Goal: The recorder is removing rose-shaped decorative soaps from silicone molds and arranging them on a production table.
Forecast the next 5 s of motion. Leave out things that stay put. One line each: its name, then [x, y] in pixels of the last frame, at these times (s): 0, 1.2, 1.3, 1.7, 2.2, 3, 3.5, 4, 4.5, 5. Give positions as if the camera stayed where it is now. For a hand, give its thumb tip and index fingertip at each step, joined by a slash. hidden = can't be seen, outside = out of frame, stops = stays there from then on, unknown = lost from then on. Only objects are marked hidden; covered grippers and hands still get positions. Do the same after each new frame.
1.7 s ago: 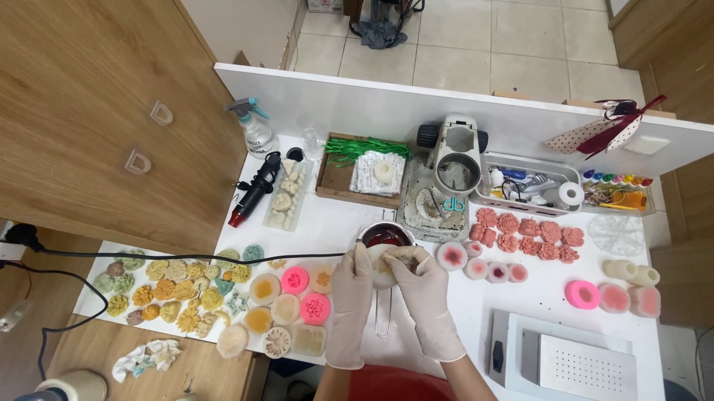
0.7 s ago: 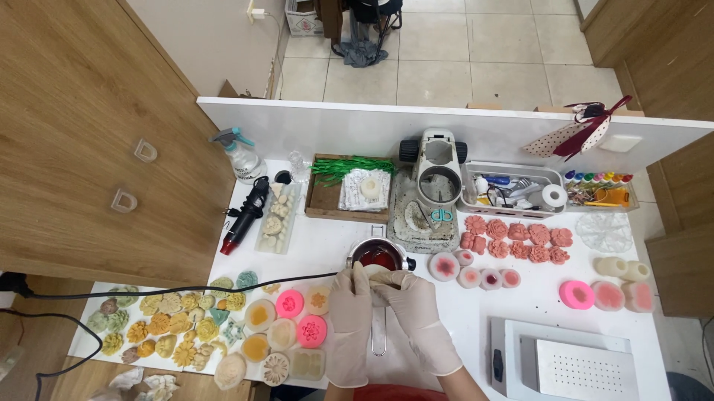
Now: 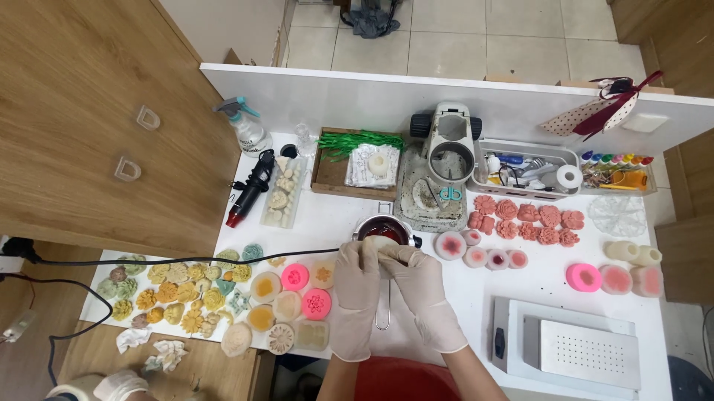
round white silicone flower mold: [379, 250] [353, 245] [349, 244] [344, 248] [357, 247] [362, 250] [369, 254] [364, 253] [330, 241] [348, 245]
left hand: [370, 247]/[366, 250] [328, 238]/[342, 240] [326, 238]/[338, 235] [321, 240]/[329, 233] [344, 241]/[351, 236] [346, 244]/[354, 248] [362, 245]/[361, 249] [362, 247]/[358, 246] [325, 239]/[322, 230] [333, 239]/[333, 233]
right hand: [383, 260]/[382, 249] [398, 236]/[396, 233] [396, 239]/[393, 234] [393, 246]/[391, 238] [373, 248]/[371, 238] [367, 268]/[368, 249] [372, 269]/[371, 255] [372, 268]/[370, 253] [389, 245]/[386, 236] [389, 243]/[392, 237]

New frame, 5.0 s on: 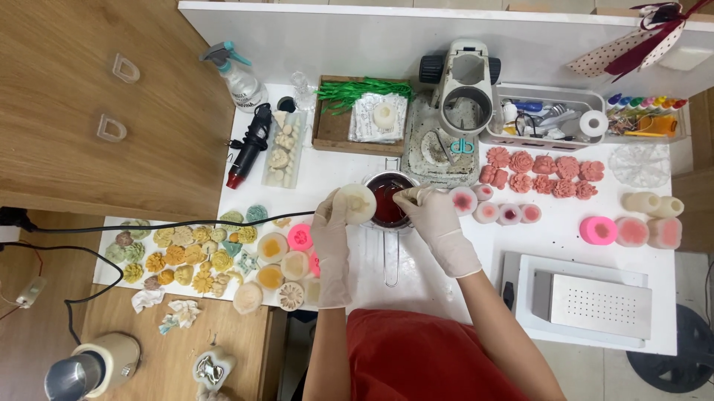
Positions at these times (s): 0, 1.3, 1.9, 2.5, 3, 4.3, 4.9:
round white silicone flower mold: [355, 204] [373, 203] [381, 214] [376, 236] [373, 249] [327, 269] [342, 267]
left hand: [339, 198]/[339, 192] [345, 201]/[352, 191] [371, 218]/[356, 194] [344, 227]/[361, 215] [369, 245]/[351, 224] [303, 235]/[314, 252] [325, 232]/[334, 252]
right hand: [398, 201]/[401, 195] [383, 226]/[394, 210] [406, 197]/[394, 183] [401, 200]/[382, 198] [401, 209]/[384, 211] [338, 264]/[329, 252] [341, 275]/[335, 249]

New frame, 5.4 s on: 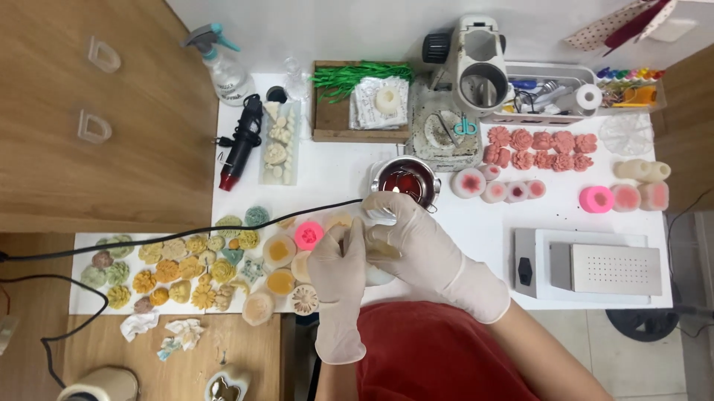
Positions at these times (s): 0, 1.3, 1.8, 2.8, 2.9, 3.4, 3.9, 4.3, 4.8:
round white silicone flower mold: [377, 251] [346, 215] [216, 295] [226, 309] [227, 312] [229, 312] stops
left hand: [360, 223]/[360, 245] [327, 202]/[319, 200] [204, 307]/[209, 311] [216, 309]/[207, 306] [220, 305]/[212, 301] [286, 255]/[279, 271] [472, 269]/[449, 284] [534, 267]/[510, 279] [560, 281]/[536, 289]
right hand: [372, 261]/[371, 242] [427, 195]/[437, 194] [420, 208]/[425, 200] [435, 208]/[434, 200] [437, 210]/[437, 202] [476, 225]/[477, 220] [543, 227]/[538, 222] [606, 219]/[595, 215] [621, 226]/[607, 218]

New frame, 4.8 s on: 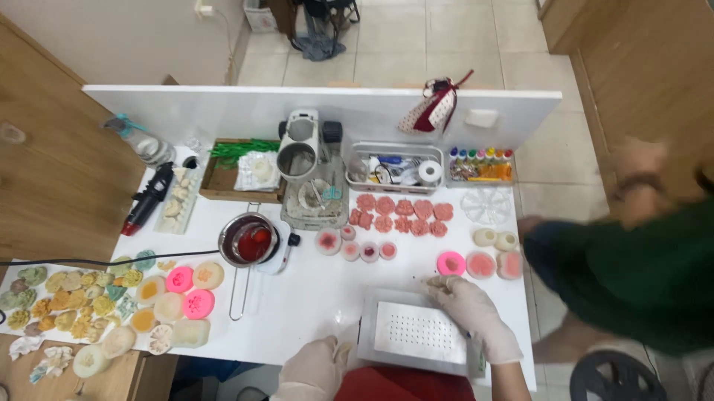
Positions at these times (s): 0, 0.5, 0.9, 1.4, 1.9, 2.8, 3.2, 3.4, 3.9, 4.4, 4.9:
oblong translucent silicone mold: [509, 265] [509, 265] [509, 265] [509, 265] [509, 265] [509, 265] [509, 265] [509, 265] [509, 265] [509, 265] [487, 259]
pink molded soap: [511, 265] [511, 265] [511, 265] [511, 265] [511, 265] [511, 265] [511, 265] [511, 265] [511, 265] [511, 265] [487, 258]
left hand: [346, 347]/[333, 356] [335, 350]/[320, 344] [334, 346]/[320, 336] [389, 365]/[393, 334] [284, 352]/[275, 323] [266, 359]/[265, 326] [269, 359]/[266, 324] [273, 356]/[268, 324] [278, 358]/[268, 331] [299, 361]/[284, 332] [316, 360]/[301, 330]
right hand: [433, 294]/[433, 286] [489, 290]/[491, 272] [483, 275]/[471, 256] [472, 270]/[461, 247] [347, 271]/[366, 242] [339, 273]/[353, 245] [328, 277]/[346, 246] [341, 268]/[346, 242] [454, 270]/[469, 255] [470, 285]/[493, 262] [477, 269]/[488, 254]

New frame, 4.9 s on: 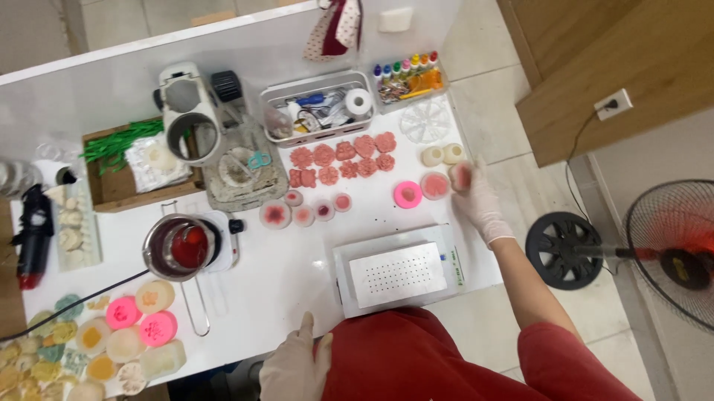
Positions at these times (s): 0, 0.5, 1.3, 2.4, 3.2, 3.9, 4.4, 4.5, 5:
oblong translucent silicone mold: [462, 176] [468, 175] [338, 254] [253, 273] [270, 274] [244, 271] [216, 285] stops
pink molded soap: [463, 176] [468, 174] [338, 254] [250, 275] [267, 275] [241, 273] [212, 288] stops
left hand: [330, 338]/[303, 315] [339, 326]/[313, 307] [334, 259]/[328, 246] [229, 267]/[249, 257] [239, 267]/[266, 262] [219, 273]/[234, 262] [170, 291]/[203, 273] [163, 294]/[200, 274] [163, 297]/[200, 279]
right hand: [455, 189]/[461, 170] [458, 178]/[474, 156] [325, 281]/[334, 228] [252, 258]/[251, 266] [274, 259]/[269, 251] [247, 259]/[250, 268] [228, 261]/[231, 283] stops

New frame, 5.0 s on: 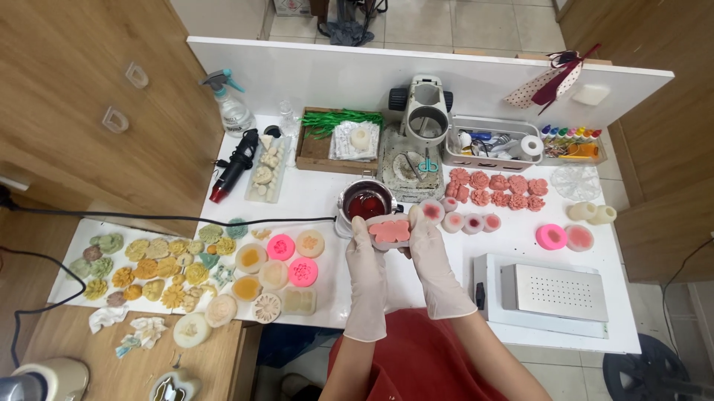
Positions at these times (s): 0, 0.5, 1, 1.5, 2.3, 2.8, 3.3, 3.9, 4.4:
oblong translucent silicone mold: [388, 232] [395, 221] [404, 240] [400, 243] [421, 228] [423, 231] [430, 227] [446, 216] [430, 258]
pink molded soap: [388, 232] [396, 221] [402, 241] [400, 247] [425, 237] [424, 248] [445, 244] [409, 227] [396, 226]
left hand: [353, 222]/[377, 222] [368, 222]/[382, 221] [379, 227]/[390, 224] [376, 224]/[401, 226] [408, 233]/[416, 234] [402, 237]/[417, 238] [430, 235]/[419, 235] [400, 227]/[408, 215] [375, 217]/[401, 211]
right hand: [418, 212]/[405, 231] [425, 203]/[405, 222] [415, 225]/[412, 234] [418, 232]/[405, 236] [446, 224]/[432, 222] [457, 232]/[434, 225] [457, 232]/[445, 232] [452, 217]/[466, 216] [427, 255]/[444, 253]

